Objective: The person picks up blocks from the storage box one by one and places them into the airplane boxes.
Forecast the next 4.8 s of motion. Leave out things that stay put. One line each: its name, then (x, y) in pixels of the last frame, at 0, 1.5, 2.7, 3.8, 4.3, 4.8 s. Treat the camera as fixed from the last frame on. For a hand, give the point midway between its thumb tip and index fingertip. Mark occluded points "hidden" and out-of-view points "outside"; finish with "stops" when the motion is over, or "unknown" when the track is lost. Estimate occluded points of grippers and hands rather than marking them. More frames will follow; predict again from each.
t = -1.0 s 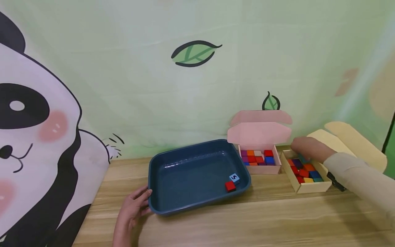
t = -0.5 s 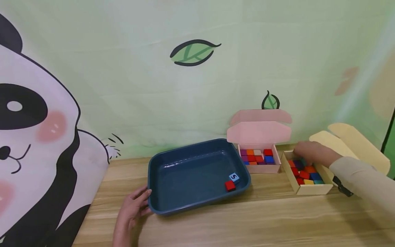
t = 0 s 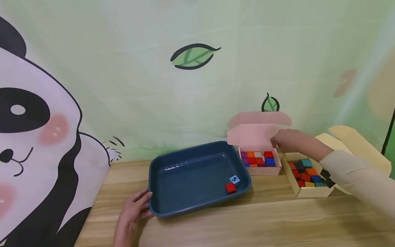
red block: (230, 188) (242, 171) (305, 163) (302, 169) (302, 172) (303, 172)

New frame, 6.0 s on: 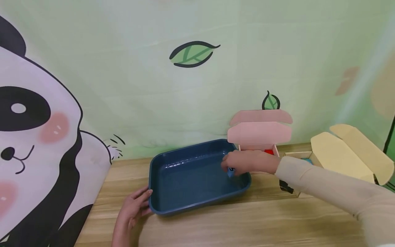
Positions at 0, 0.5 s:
light blue block marked 5: (231, 171) (280, 147)
right hand: (226, 170) (268, 149)

